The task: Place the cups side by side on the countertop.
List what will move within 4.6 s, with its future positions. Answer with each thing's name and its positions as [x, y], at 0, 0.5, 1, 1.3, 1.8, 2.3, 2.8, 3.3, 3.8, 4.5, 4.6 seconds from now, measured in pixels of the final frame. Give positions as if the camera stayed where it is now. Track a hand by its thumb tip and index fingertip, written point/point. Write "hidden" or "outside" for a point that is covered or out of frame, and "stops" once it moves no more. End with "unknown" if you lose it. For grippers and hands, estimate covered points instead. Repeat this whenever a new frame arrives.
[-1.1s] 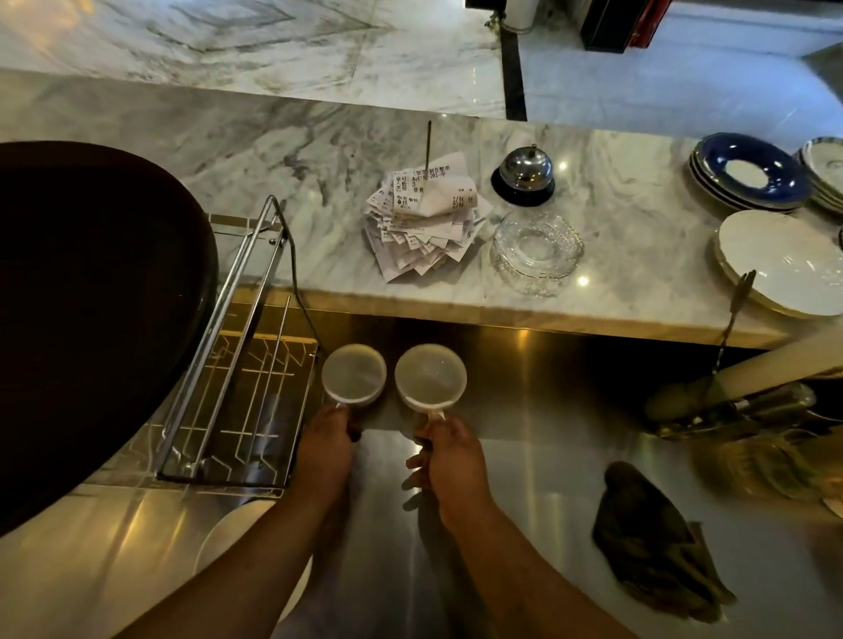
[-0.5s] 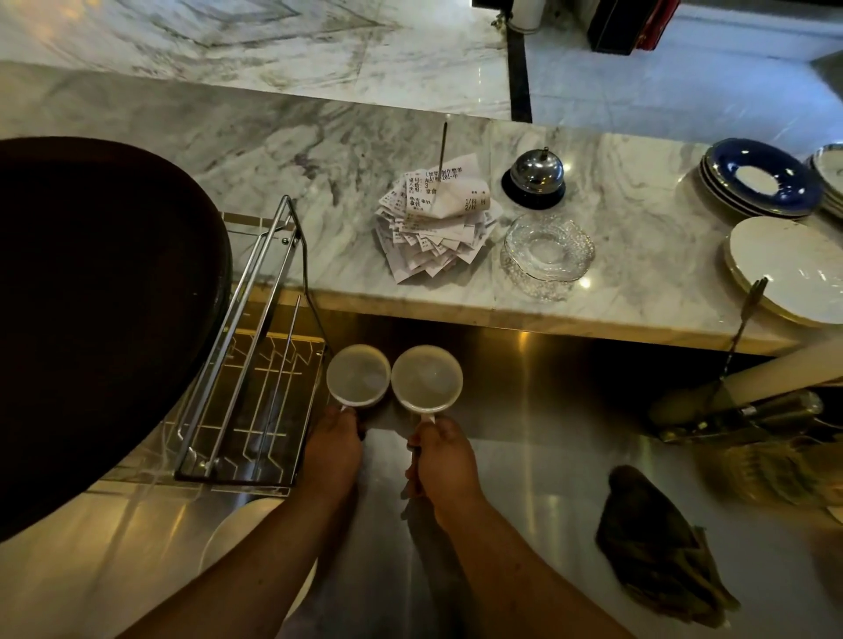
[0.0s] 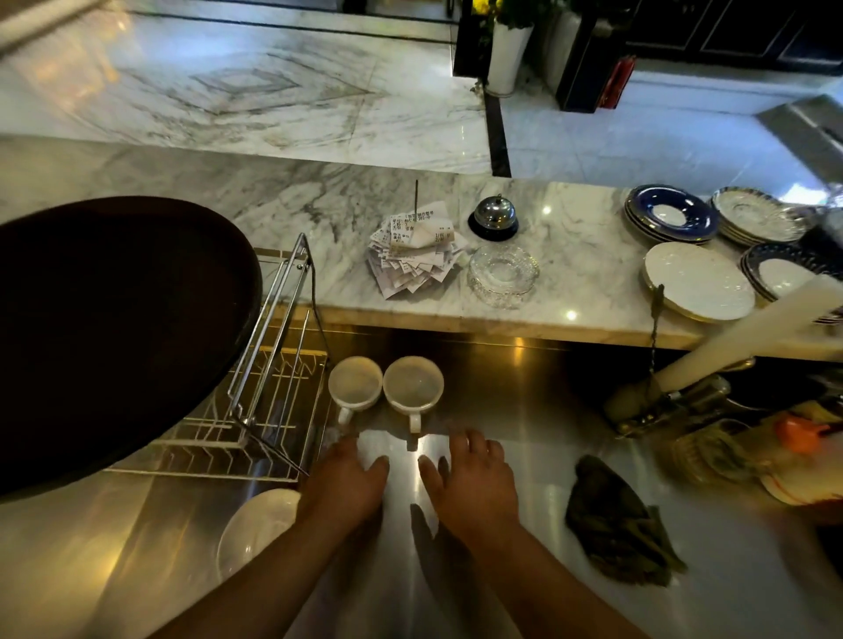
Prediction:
black cup with white interior: hidden outside outside outside outside [162, 622] [340, 545] [417, 507] [459, 469] [475, 417] [472, 412]
white saucer: [262, 536] [262, 536] [262, 536] [262, 536] [276, 539] [318, 548] [455, 529] [518, 514] [552, 490] [547, 436] [542, 427]
left hand: [385, 453]/[363, 435] [359, 563]/[333, 495] outside outside outside outside [303, 610]/[322, 607] [383, 556]/[398, 561] [434, 506]/[445, 518] [465, 446]/[469, 444] [465, 442]/[465, 442]
right hand: [422, 456]/[451, 425] [434, 550]/[457, 472] [282, 620]/[312, 535] [262, 590]/[307, 529] [300, 561]/[306, 567] [365, 578]/[360, 561] [498, 571]/[492, 554] [556, 563]/[556, 544] [579, 536]/[582, 520] [563, 472]/[569, 461] [560, 463]/[567, 453]

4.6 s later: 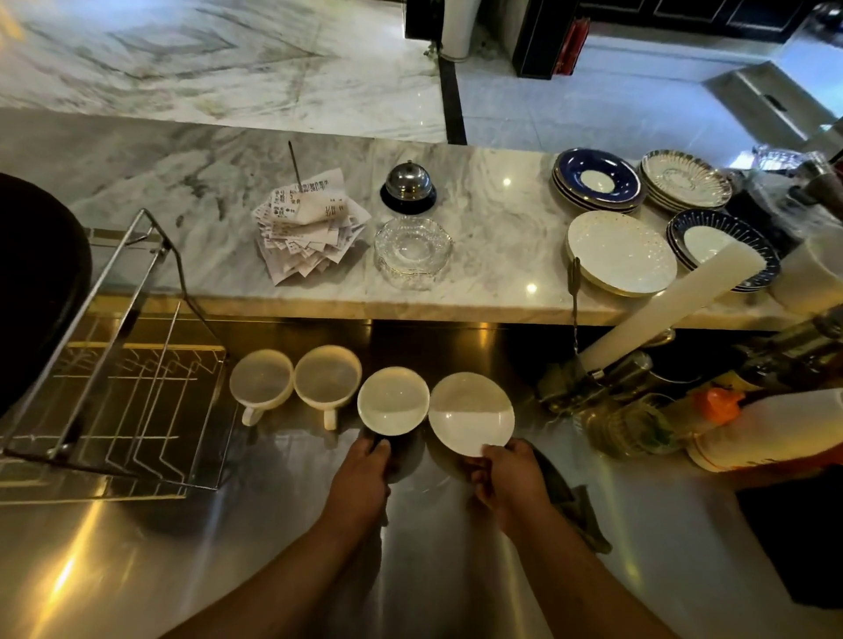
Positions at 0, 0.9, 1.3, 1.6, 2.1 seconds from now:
black cup with white interior: [393, 403] [395, 387] stops
white saucer: [470, 414] [462, 393] stops
left hand: [381, 438]/[385, 436] [386, 420]/[394, 429] [390, 418]/[400, 433] [392, 419]/[394, 422] [402, 431]/[392, 414]
right hand: [486, 451]/[495, 439] [477, 425]/[485, 412] [476, 422]/[483, 418] [473, 419]/[491, 419] [478, 417]/[490, 429]

